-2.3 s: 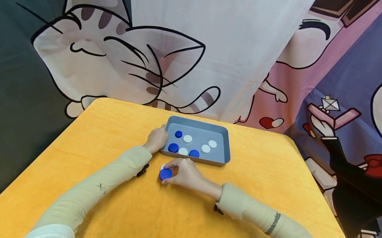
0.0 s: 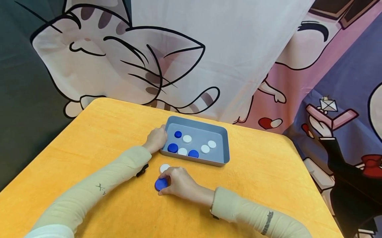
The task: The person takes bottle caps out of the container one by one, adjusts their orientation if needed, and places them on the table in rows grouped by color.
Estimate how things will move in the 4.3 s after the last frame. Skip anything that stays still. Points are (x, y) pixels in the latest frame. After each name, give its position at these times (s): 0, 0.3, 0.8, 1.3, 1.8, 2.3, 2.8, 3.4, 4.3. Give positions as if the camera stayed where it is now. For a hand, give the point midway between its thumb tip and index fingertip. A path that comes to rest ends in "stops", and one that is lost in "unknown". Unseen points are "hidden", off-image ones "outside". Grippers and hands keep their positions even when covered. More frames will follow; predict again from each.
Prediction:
right hand: (157, 188) (157, 188) (157, 189) (158, 178) (164, 166) (175, 157) (186, 148) (196, 141) (204, 145)

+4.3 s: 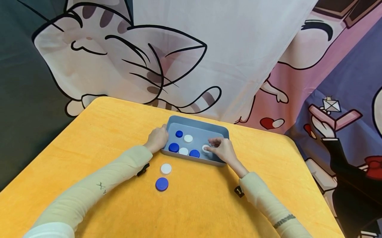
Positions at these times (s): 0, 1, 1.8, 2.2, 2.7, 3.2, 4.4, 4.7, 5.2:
white bottle cap: (206, 148) (205, 150) (205, 149) (206, 148) (206, 146) (205, 146) (191, 154) (188, 158) (184, 163)
right hand: (206, 145) (203, 151) (204, 151) (205, 149) (205, 148) (203, 147) (189, 157) (186, 161) (182, 166)

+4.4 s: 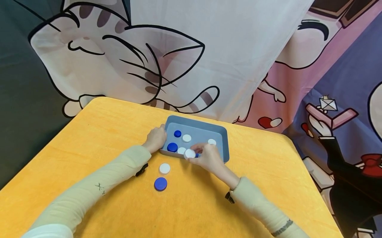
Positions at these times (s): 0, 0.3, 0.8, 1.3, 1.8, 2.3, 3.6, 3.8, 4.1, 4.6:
white bottle cap: (190, 154) (186, 158) (183, 163) (181, 167) (181, 170) stops
right hand: (188, 156) (185, 160) (181, 166) (178, 170) (178, 172) (176, 174) (175, 174) (175, 173) (176, 169) (178, 162)

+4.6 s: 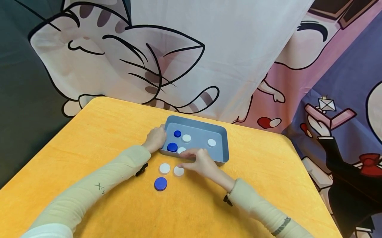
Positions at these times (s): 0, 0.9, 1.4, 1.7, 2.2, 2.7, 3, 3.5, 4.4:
right hand: (178, 162) (190, 149) (195, 149) (197, 151) stops

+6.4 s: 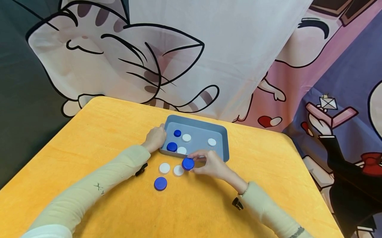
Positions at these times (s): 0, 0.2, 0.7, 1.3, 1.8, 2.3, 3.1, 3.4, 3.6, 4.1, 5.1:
blue bottle cap: (188, 164) (186, 169) (182, 179) (178, 184) stops
right hand: (189, 166) (186, 171) (182, 181) (178, 186) (177, 188) (177, 189) (178, 184) (179, 177) (181, 173) (189, 158) (206, 140)

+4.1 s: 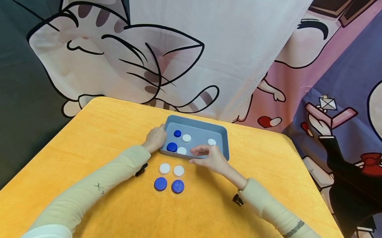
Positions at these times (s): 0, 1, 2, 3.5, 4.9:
right hand: (189, 158) (205, 141) (210, 140) (211, 144) (208, 143)

